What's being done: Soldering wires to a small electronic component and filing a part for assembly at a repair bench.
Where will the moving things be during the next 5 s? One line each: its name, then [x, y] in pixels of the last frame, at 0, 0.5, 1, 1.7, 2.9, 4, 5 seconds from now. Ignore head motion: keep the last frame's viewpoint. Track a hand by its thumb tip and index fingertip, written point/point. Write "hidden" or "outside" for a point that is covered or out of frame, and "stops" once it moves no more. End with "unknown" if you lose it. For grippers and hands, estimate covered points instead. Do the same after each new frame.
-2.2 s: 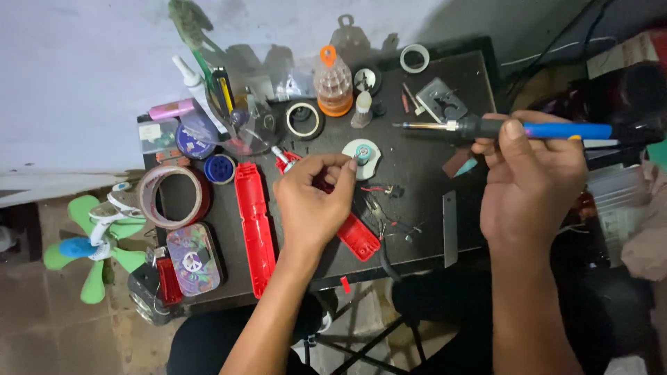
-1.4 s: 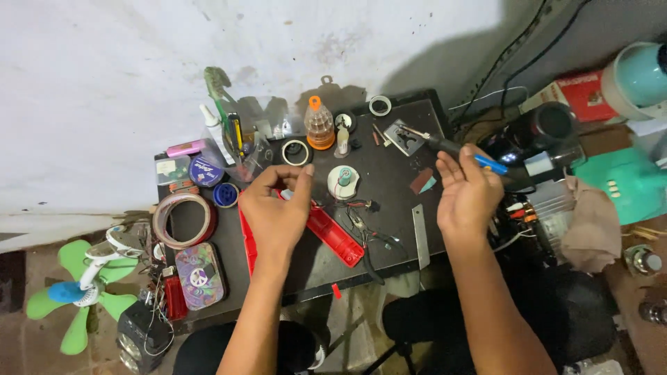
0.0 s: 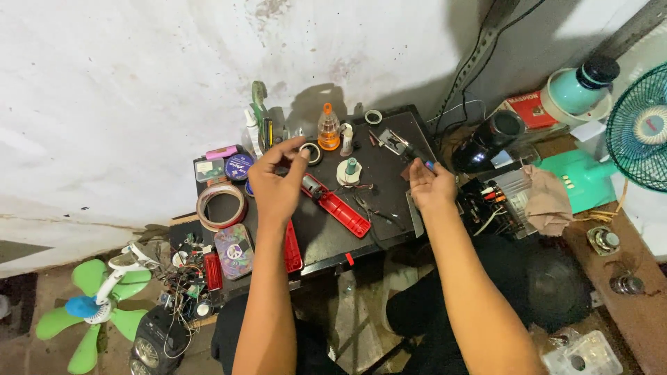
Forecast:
teal cylindrical battery: [351, 168] [351, 168] [351, 168] [352, 166] [350, 162] [346, 166] [364, 161]
left hand: [304, 153]/[302, 141] [307, 156]/[308, 142] [322, 161]/[326, 155] [351, 175]/[344, 156] [344, 166]/[344, 166] [344, 163]/[342, 159] [327, 157]/[328, 146]
right hand: [437, 164]/[426, 166] [441, 172]/[427, 176] [363, 176]/[367, 157] [350, 169]/[349, 156] [348, 158]/[347, 152] [346, 163]/[344, 158] [354, 159]/[356, 147]

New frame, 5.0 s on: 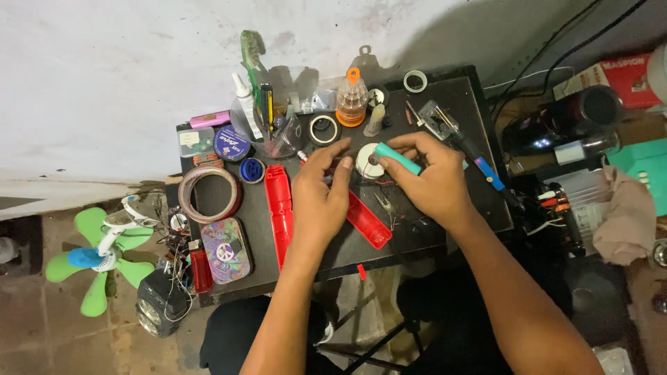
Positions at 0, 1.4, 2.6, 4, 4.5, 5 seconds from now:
teal cylindrical battery: [397, 159] [354, 165] [352, 155] [343, 150] [357, 153] [359, 155]
white solder spool: [370, 161] [370, 161] [419, 149] [532, 139] [487, 119] [483, 166]
left hand: [346, 159]/[350, 142] [359, 175]/[362, 156] [360, 168]/[354, 153] [348, 154]/[353, 139] [365, 163]/[360, 145] [363, 164]/[363, 148]
right hand: [383, 158]/[390, 140] [389, 132]/[395, 132] [443, 169]/[410, 130] [530, 173]/[537, 109] [481, 149]/[496, 97] [492, 185]/[492, 155]

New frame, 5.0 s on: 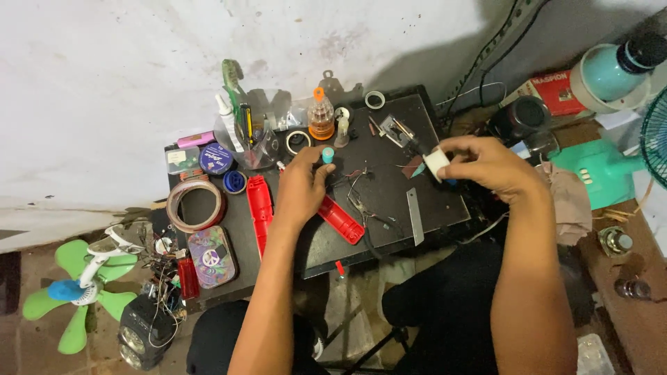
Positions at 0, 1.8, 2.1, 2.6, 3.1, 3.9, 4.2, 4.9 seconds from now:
teal cylindrical battery: [327, 156] [327, 166] [328, 167] [330, 167] [333, 165] [339, 160] [341, 156] [339, 163]
white solder spool: [437, 164] hidden [244, 198] [357, 149] [343, 159] [339, 160] [338, 161] [337, 170]
red casing half with motor: [331, 211] [331, 211] [331, 211] [331, 211] [331, 211] [331, 211] [335, 211] [318, 225]
left hand: [332, 164]/[331, 150] [339, 172]/[333, 153] [337, 174]/[334, 155] [339, 174]/[335, 155] [337, 176]/[334, 162] [327, 186]/[324, 167] [329, 191]/[326, 184] [327, 200]/[324, 199]

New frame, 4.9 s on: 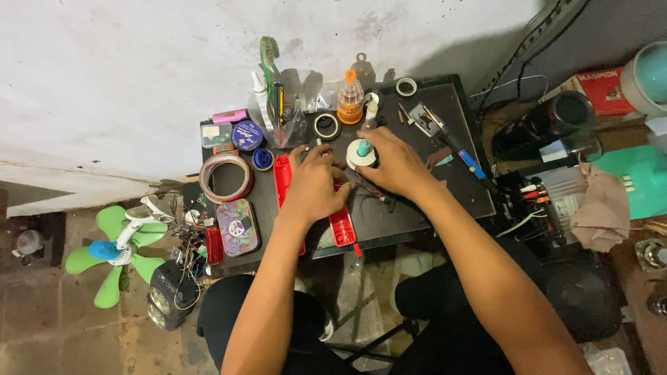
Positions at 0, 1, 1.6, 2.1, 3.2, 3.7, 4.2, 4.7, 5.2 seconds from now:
thin wires with small black switch: [375, 194] [375, 194] [375, 194] [350, 198] [365, 196] [355, 193] [348, 195] [351, 190] [354, 184]
left hand: [349, 185]/[346, 184] [277, 140]/[308, 146] [346, 192]/[356, 132] [321, 178]/[325, 120] [294, 153]/[283, 114] [290, 152]/[277, 115] [285, 153]/[265, 115] [339, 171]/[349, 153] [351, 177]/[362, 170]
right hand: [360, 168]/[358, 134] [395, 150]/[392, 139] [380, 153]/[378, 141] [353, 209]/[349, 206] [374, 200]/[373, 193] [363, 209]/[367, 209] [355, 233]/[356, 229] [373, 183]/[374, 182] [375, 164]/[378, 163]

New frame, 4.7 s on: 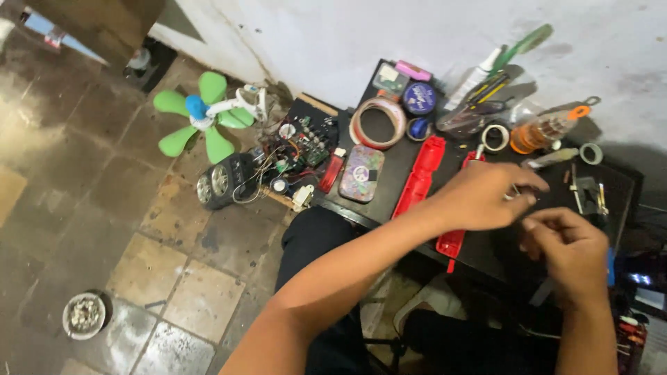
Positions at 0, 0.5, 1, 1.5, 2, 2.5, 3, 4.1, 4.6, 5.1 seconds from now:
thin wires with small black switch: [495, 215] [505, 213] [515, 211] [544, 220] [539, 221] [535, 210] [536, 205] [552, 214] [545, 216] [545, 211]
left hand: [529, 197]/[547, 187] [527, 208]/[536, 208] [521, 198]/[534, 198] [532, 208]/[536, 214] [534, 209]/[536, 206] [541, 187]/[543, 185] [546, 185]/[548, 183] [551, 190]/[551, 187] [543, 193]/[544, 191] [542, 189]/[542, 187]
right hand: [526, 224]/[526, 224] [544, 209]/[545, 210] [522, 224]/[528, 215] [559, 214]/[559, 208] [555, 213]/[555, 211] [551, 197]/[560, 177] [546, 208]/[556, 188] [556, 232]/[556, 220] [650, 256]/[654, 255] [609, 242]/[619, 239]

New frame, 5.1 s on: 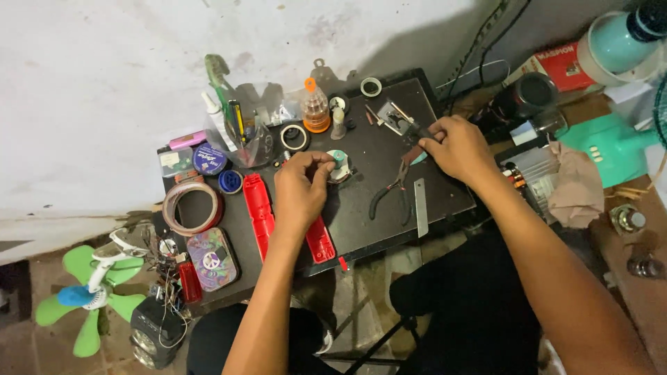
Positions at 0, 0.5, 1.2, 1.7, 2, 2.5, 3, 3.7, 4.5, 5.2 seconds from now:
blue-handled soldering iron: [422, 134] [424, 123] [404, 136] [405, 138] [404, 139] stops
right hand: [427, 142]/[434, 132] [422, 127]/[420, 114] [399, 137]/[397, 127] stops

